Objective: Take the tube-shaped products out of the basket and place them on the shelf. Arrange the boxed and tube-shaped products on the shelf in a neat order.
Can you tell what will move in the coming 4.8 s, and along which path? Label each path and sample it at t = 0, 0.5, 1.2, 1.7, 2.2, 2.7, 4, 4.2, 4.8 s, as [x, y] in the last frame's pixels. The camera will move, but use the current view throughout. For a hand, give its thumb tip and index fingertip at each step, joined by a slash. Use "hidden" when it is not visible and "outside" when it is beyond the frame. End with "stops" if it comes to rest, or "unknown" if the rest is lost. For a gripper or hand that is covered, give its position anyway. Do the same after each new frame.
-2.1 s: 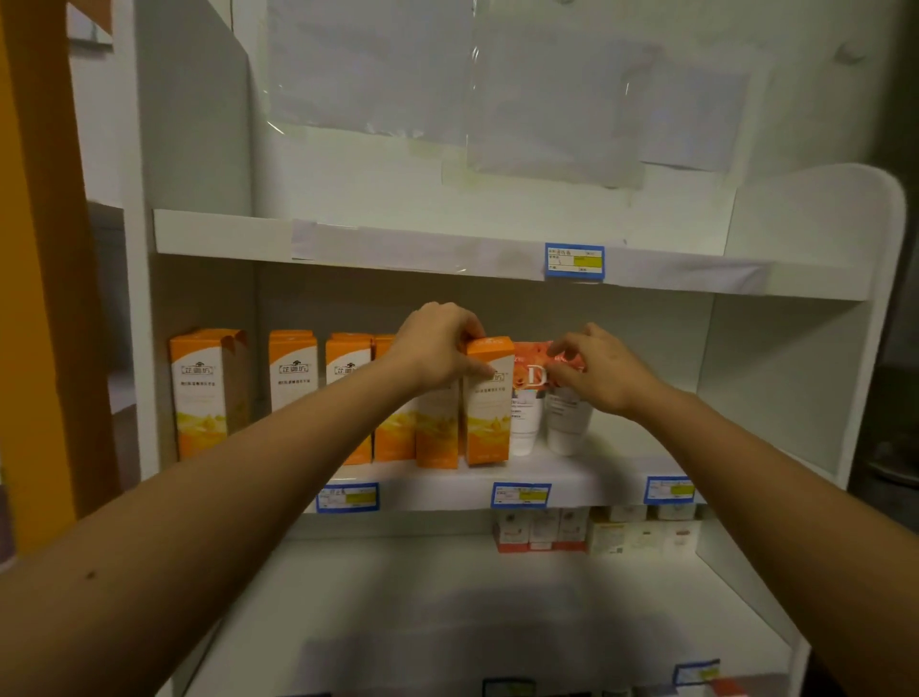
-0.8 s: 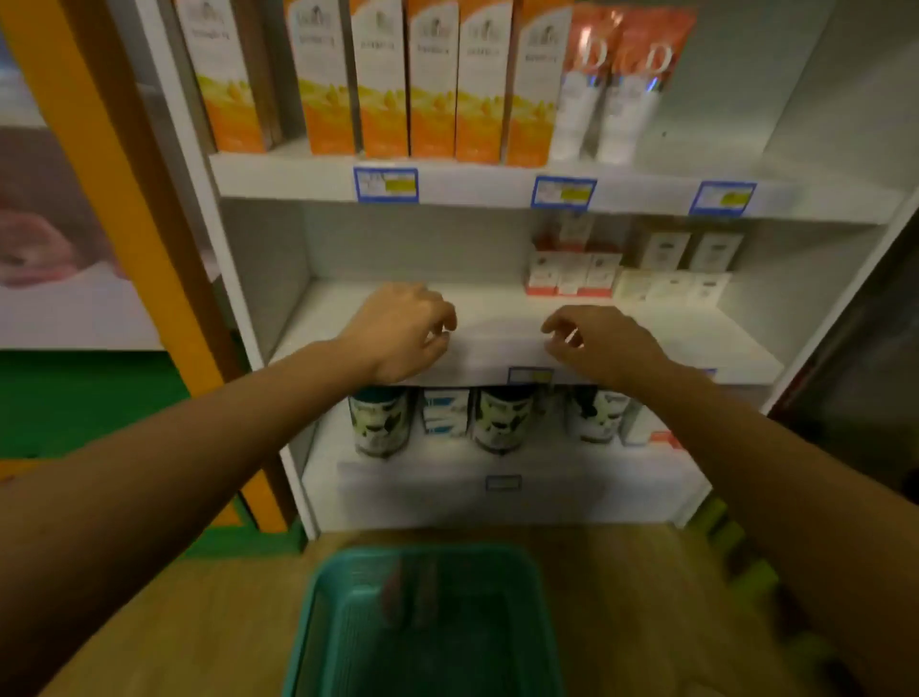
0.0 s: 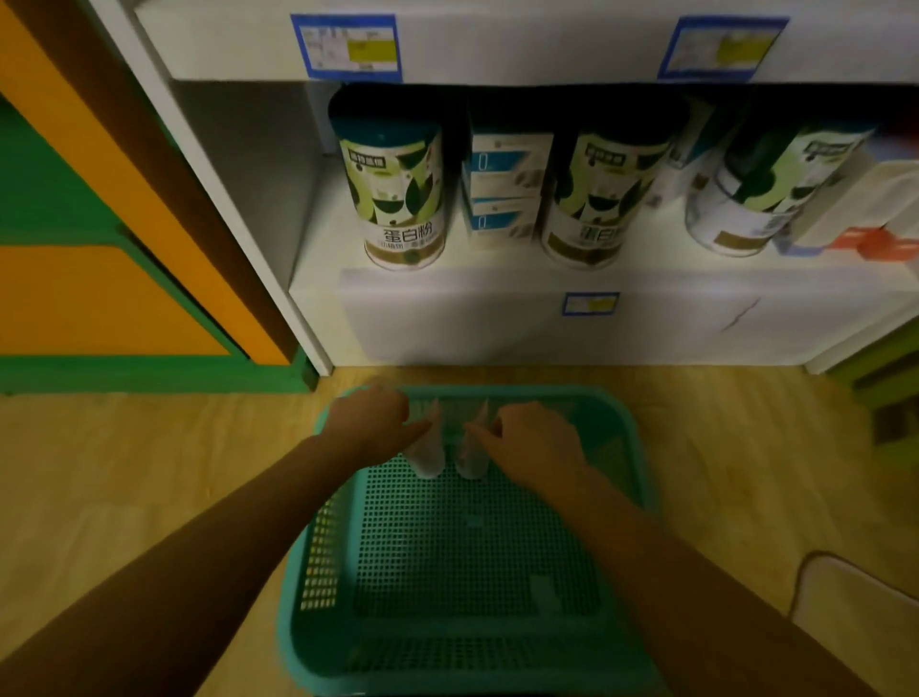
orange and white tube: [427, 446] [426, 444] [416, 438] outside hidden hidden hidden hidden hidden
orange and white tube: [474, 446] [468, 450] [543, 435] outside hidden hidden hidden hidden hidden
left hand: [434, 412]/[396, 419] [431, 412]/[456, 387] [412, 411]/[403, 396] outside unknown
right hand: [467, 421]/[501, 445] [473, 417]/[493, 428] [545, 421]/[569, 443] outside unknown

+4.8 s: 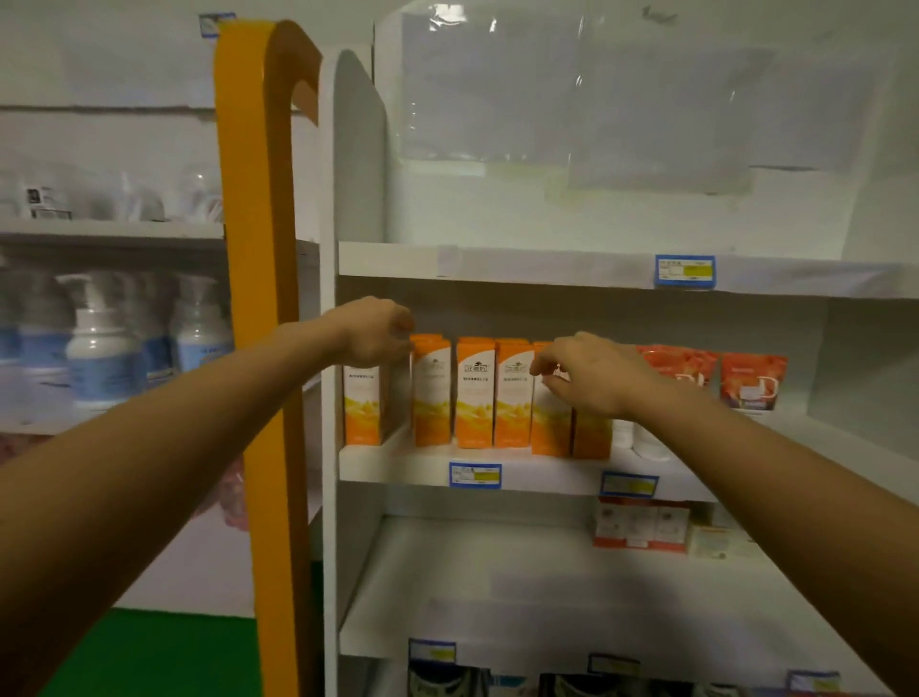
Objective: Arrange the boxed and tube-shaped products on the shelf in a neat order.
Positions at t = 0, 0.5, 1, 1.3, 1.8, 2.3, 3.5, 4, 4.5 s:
orange and white box: [431, 391] [431, 391] [431, 391] [429, 392] [428, 391] [407, 385] [403, 393] stops
orange and white box: hidden [427, 337] [427, 337] [413, 380] [402, 381] [392, 380] hidden hidden hidden
left hand: [416, 342]/[410, 331] [405, 327]/[408, 322] [426, 336]/[424, 336] [416, 344]/[419, 337] [399, 345]/[408, 335] [393, 313]/[397, 313] [468, 335]/[468, 330] [465, 339]/[464, 336] [444, 346]/[456, 340]
right hand: [540, 368]/[524, 361] [466, 337]/[463, 322] [436, 348]/[435, 329] [434, 351]/[432, 333] [430, 351]/[429, 334] [414, 350]/[427, 339] [483, 358]/[481, 336] stops

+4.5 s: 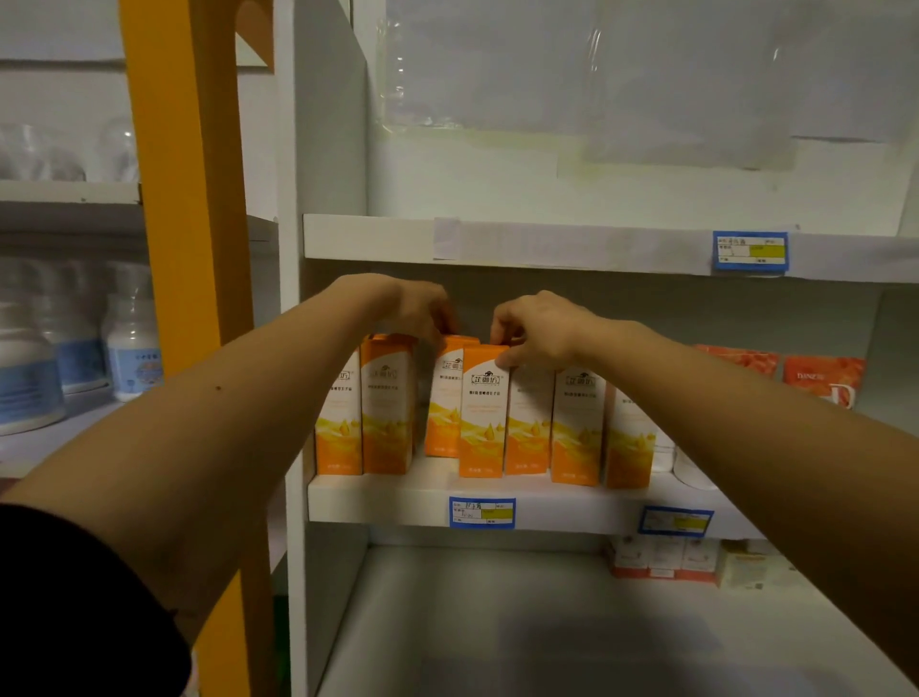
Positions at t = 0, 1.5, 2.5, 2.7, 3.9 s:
orange and white box: [484, 411] [434, 411] stops
orange and white box: [528, 420] [528, 420] [530, 410] [530, 410] [511, 405]
orange and white box: hidden [504, 408] [507, 399] [508, 397] [475, 397]
left hand: [442, 349]/[455, 342] [410, 307]/[428, 305] [524, 337]/[514, 339] [516, 339]/[511, 337] [478, 333]/[478, 335]
right hand: [494, 361]/[492, 345] [455, 326]/[454, 317] [546, 364]/[535, 345] [543, 365]/[534, 346] [512, 356]/[514, 342]

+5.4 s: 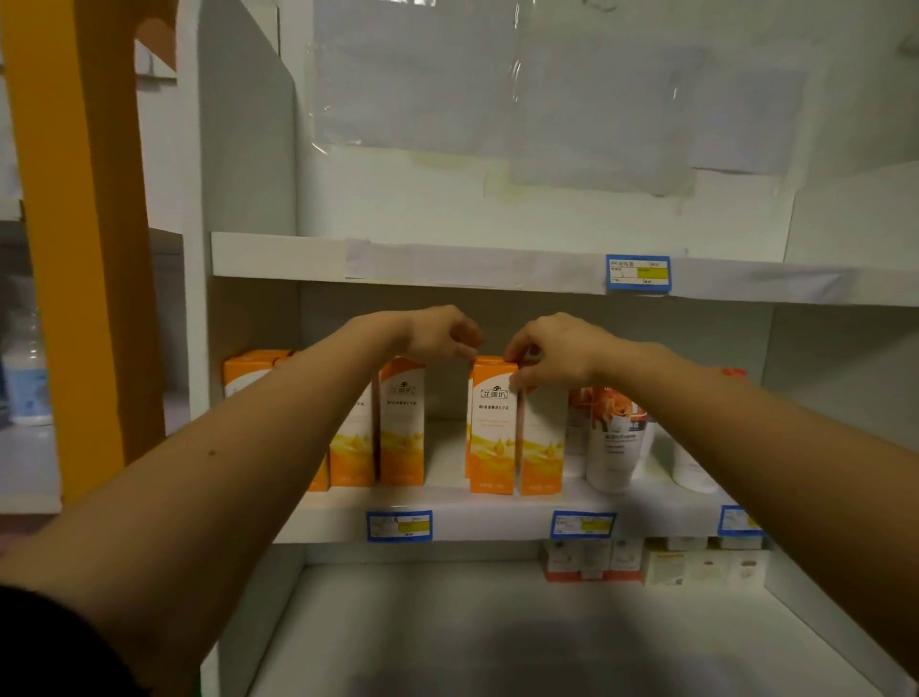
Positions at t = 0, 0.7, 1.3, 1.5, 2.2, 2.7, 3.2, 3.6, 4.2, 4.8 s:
orange and white box: [492, 428] [495, 428] [482, 423] [465, 419] [453, 430] stops
orange and white box: [541, 437] [541, 437] [541, 437] [541, 437] [541, 437] [544, 430] [547, 431] [542, 430] [493, 420] [492, 428]
orange and white box: [470, 417] [453, 410] [444, 414] [435, 416] hidden hidden hidden hidden hidden hidden
orange and white box: hidden hidden [514, 424] [514, 424] [514, 424] [514, 424] [514, 410] [489, 413] hidden hidden
left hand: [476, 354]/[479, 338] [448, 359]/[454, 354] [437, 341]/[437, 350] [430, 331]/[435, 336] [458, 336]/[457, 337] [535, 357]/[536, 359] [519, 361]/[518, 356] [486, 363]/[489, 356] [481, 327]/[481, 324] [525, 334]/[519, 330]
right hand: [503, 383]/[501, 362] [499, 376]/[500, 361] [480, 370]/[481, 355] [462, 366]/[462, 350] [518, 341]/[513, 332] [551, 391]/[542, 365] [550, 384]/[545, 364] [546, 382]/[543, 363] [498, 367]/[494, 352] [582, 343]/[569, 335]

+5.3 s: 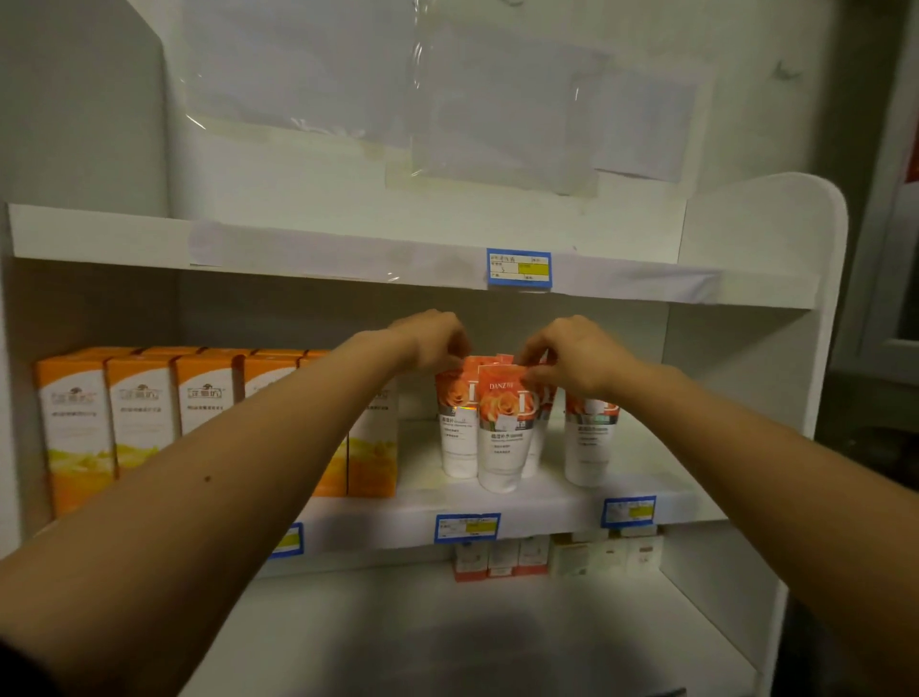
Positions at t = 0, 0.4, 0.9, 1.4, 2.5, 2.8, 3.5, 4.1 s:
orange and white tube: [458, 417] [454, 425] [437, 425] [440, 426] [461, 451] stops
orange and white tube: [540, 427] [540, 427] [540, 427] [540, 427] [544, 417] [555, 417] [570, 423] [570, 423]
orange and white tube: [590, 431] [590, 431] [590, 431] [590, 431] [595, 424] [604, 422] [626, 423] [632, 424]
left hand: [464, 360]/[465, 355] [456, 360]/[453, 360] [435, 360]/[432, 359] [446, 365]/[432, 360] [536, 352]/[526, 351] [557, 359]/[546, 357] [576, 365]/[570, 357] [556, 344]/[542, 339]
right hand: [516, 372]/[513, 360] [523, 367]/[524, 359] [507, 361]/[512, 355] [510, 360]/[510, 354] [601, 367]/[592, 362] [619, 364]/[609, 362] [637, 367]/[621, 364] [647, 375]/[632, 349]

